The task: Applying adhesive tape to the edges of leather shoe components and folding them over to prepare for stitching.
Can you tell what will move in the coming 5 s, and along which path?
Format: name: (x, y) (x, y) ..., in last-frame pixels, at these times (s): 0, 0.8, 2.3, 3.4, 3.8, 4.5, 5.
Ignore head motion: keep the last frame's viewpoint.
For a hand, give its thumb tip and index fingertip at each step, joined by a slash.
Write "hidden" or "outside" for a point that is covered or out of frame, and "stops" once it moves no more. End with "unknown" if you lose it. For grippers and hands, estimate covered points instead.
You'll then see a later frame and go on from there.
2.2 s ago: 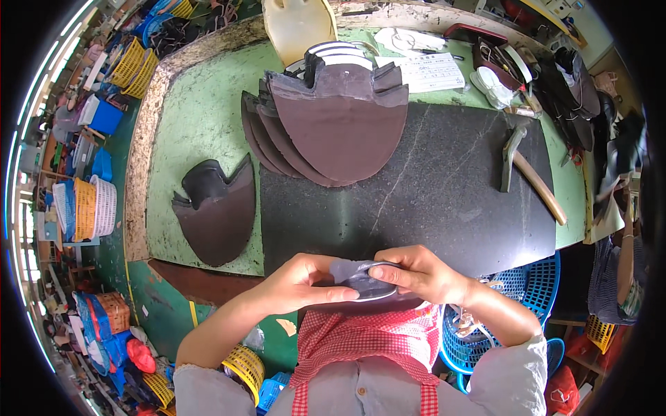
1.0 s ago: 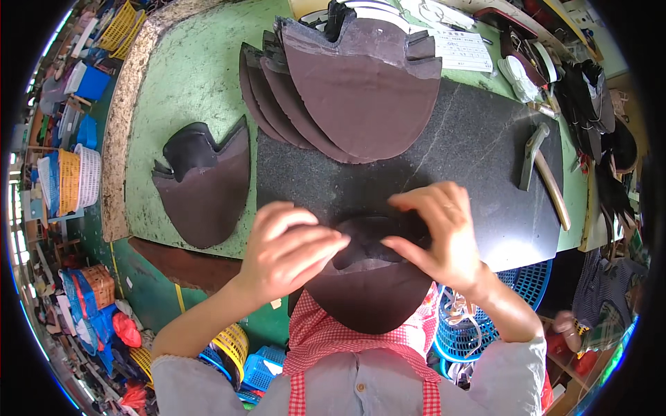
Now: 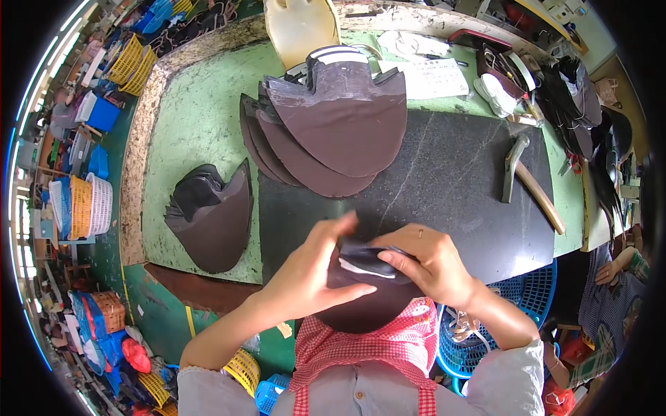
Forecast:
brown leather shoe upper: (368, 287) (359, 302) (215, 216) (215, 216) (215, 216) hidden hidden
brown leather shoe upper: (341, 116) (341, 116) (357, 281) (360, 307) (367, 308) (231, 236) (212, 217)
brown leather shoe upper: hidden hidden (327, 218) (327, 218) (327, 218) (327, 218) (346, 309)
left hand: (364, 288)/(362, 241) (330, 263)/(343, 256) (345, 270)/(361, 244) (322, 279)/(341, 269) (322, 308)/(332, 299) (207, 227)/(195, 205) (359, 285)/(360, 241)
right hand: (380, 265)/(377, 262) (390, 269)/(371, 254) (384, 269)/(379, 254) (393, 276)/(372, 267) (399, 302)/(383, 288) (362, 218)/(365, 182) (371, 276)/(371, 272)

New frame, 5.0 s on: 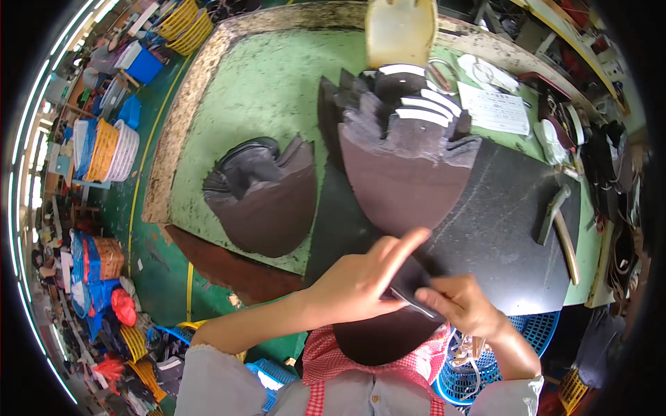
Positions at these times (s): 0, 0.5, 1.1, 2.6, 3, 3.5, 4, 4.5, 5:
brown leather shoe upper: (385, 317) (398, 315) (394, 313) (265, 192) (265, 192) (265, 192) (265, 192) (265, 192) hidden
brown leather shoe upper: (406, 175) (406, 175) (406, 175) (404, 214) (386, 320) (398, 329) (385, 308) (384, 307) (270, 195)
brown leather shoe upper: hidden hidden hidden (415, 190) (415, 190) (415, 190) (415, 190) (415, 190) (395, 270)
left hand: (402, 296)/(417, 255) (392, 316)/(384, 306) (359, 297)/(384, 286) (390, 185)/(390, 161) (384, 296)/(405, 255) (380, 333)/(381, 319) (372, 282)/(391, 277) (368, 295)/(372, 278) (388, 259)/(406, 233)
right hand: (421, 290)/(417, 286) (423, 322)/(419, 304) (438, 305)/(429, 283) (438, 202)/(441, 185) (417, 307)/(415, 295) (416, 348)/(414, 339) (420, 293)/(409, 275) (405, 293)/(409, 284) (431, 251)/(434, 229)

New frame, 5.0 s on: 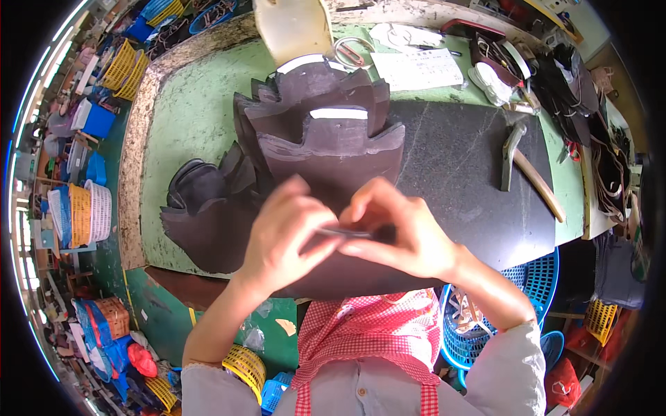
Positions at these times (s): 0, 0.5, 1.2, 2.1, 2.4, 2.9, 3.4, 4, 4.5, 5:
brown leather shoe upper: (343, 255) (371, 299) (359, 301) (211, 213) (211, 213) (211, 213) (211, 213) (211, 213) hidden hidden
brown leather shoe upper: (333, 156) (333, 156) (333, 156) (316, 241) (369, 282) (366, 286) (367, 287) (350, 288) (211, 212) (211, 212)
brown leather shoe upper: hidden hidden hidden (314, 122) (314, 122) (314, 122) (314, 122) (314, 122) (304, 151) (368, 279)
left hand: (332, 246)/(333, 217) (355, 315)/(354, 302) (332, 275)/(348, 262) (323, 224)/(309, 190) (369, 285)/(366, 229) (341, 262)/(338, 256) (345, 265)/(356, 253) (328, 278)/(324, 266) (289, 176)/(254, 119) (365, 282)/(359, 255)
right hand: (360, 229)/(361, 205) (384, 312)/(374, 306) (395, 273)/(376, 257) (341, 205)/(343, 190) (384, 257)/(383, 253) (388, 264)/(383, 252) (399, 267)/(380, 249) (369, 273)/(365, 260) (322, 133)/(329, 111) (376, 257)/(388, 252)

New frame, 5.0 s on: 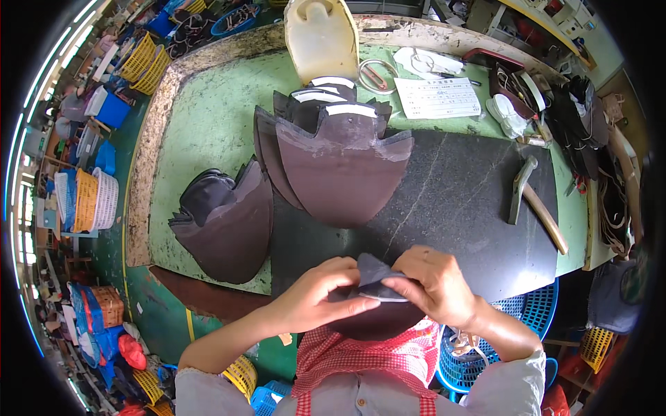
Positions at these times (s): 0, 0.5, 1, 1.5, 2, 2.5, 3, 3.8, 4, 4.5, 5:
brown leather shoe upper: (375, 302) (368, 293) (365, 301) (246, 233) (226, 224) (226, 224) (226, 224) hidden hidden hidden hidden
brown leather shoe upper: (343, 166) (343, 166) (343, 166) (343, 166) (364, 300) (369, 308) (367, 314) (254, 235) (250, 221) stops
brown leather shoe upper: hidden hidden hidden hidden (317, 151) (317, 151) (317, 151) (317, 151) (320, 157) (385, 303) (375, 312)
left hand: (372, 305)/(369, 278) (342, 279)/(346, 271) (326, 298)/(345, 286) (216, 216)/(208, 194) (368, 279)/(372, 227) (351, 289)/(348, 279) (337, 294)/(353, 277) (206, 217)/(194, 197) (250, 197)/(231, 148) (397, 294)/(407, 247) (359, 288)/(361, 280)
right hand: (386, 282)/(397, 277) (393, 283)/(388, 265) (410, 293)/(392, 273) (372, 168)/(378, 135) (383, 272)/(382, 273) (396, 287)/(393, 277) (406, 294)/(389, 277) (341, 167)/(348, 132) (343, 121)/(346, 102) (416, 273)/(418, 270) (407, 291)/(404, 280)

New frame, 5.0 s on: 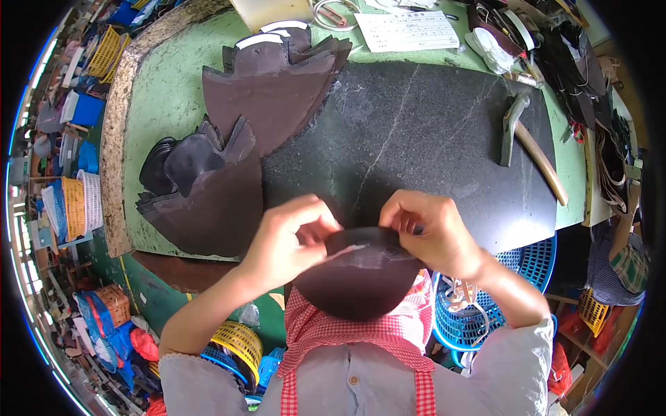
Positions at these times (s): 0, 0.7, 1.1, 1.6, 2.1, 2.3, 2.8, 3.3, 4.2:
brown leather shoe upper: (359, 270) (356, 273) (353, 274) (351, 279) (353, 281) (353, 278) (365, 254) (367, 257) (340, 303)
left hand: (332, 246)/(332, 237) (333, 235)/(339, 231) (317, 247)/(333, 234) (345, 248)/(340, 229) (350, 261)/(357, 250) (349, 263)/(358, 251) (350, 263)/(339, 256) (361, 276)/(351, 268) (361, 305)/(357, 282)
right hand: (387, 247)/(382, 234) (395, 250)/(377, 228) (409, 265)/(390, 236) (381, 256)/(388, 234) (376, 276)/(383, 259) (379, 274)/(383, 262) (377, 265)/(398, 229) (375, 277)/(384, 258) (386, 283)/(390, 280)

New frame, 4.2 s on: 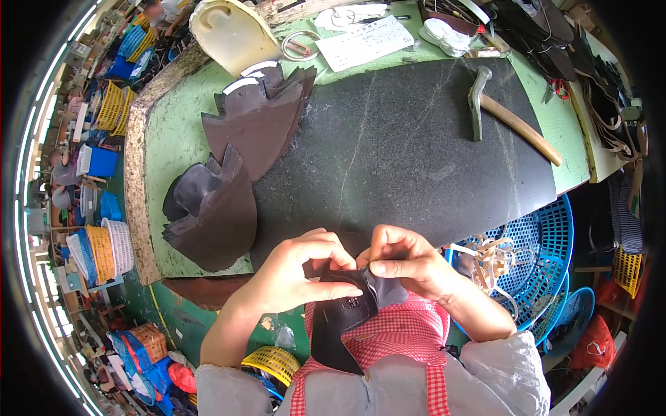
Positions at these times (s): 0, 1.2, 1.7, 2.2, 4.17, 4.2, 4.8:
brown leather shoe upper: (349, 302) (286, 201) (292, 194) (320, 214) (325, 209) stops
small thread snips: (299, 48) (299, 48) (344, 80) (424, 152) (382, 248) stops
left hand: (354, 293)/(347, 272) (310, 257)/(295, 249) (317, 259)/(314, 241) (358, 214)/(351, 211) (361, 218)/(360, 221) (360, 217)/(360, 221) unknown
right hand: (371, 269)/(376, 266) (364, 78)/(362, 75) (308, 40)/(308, 40) (438, 168)/(434, 171) (392, 248)/(374, 272) (391, 248)/(373, 272) (388, 246)/(371, 267)

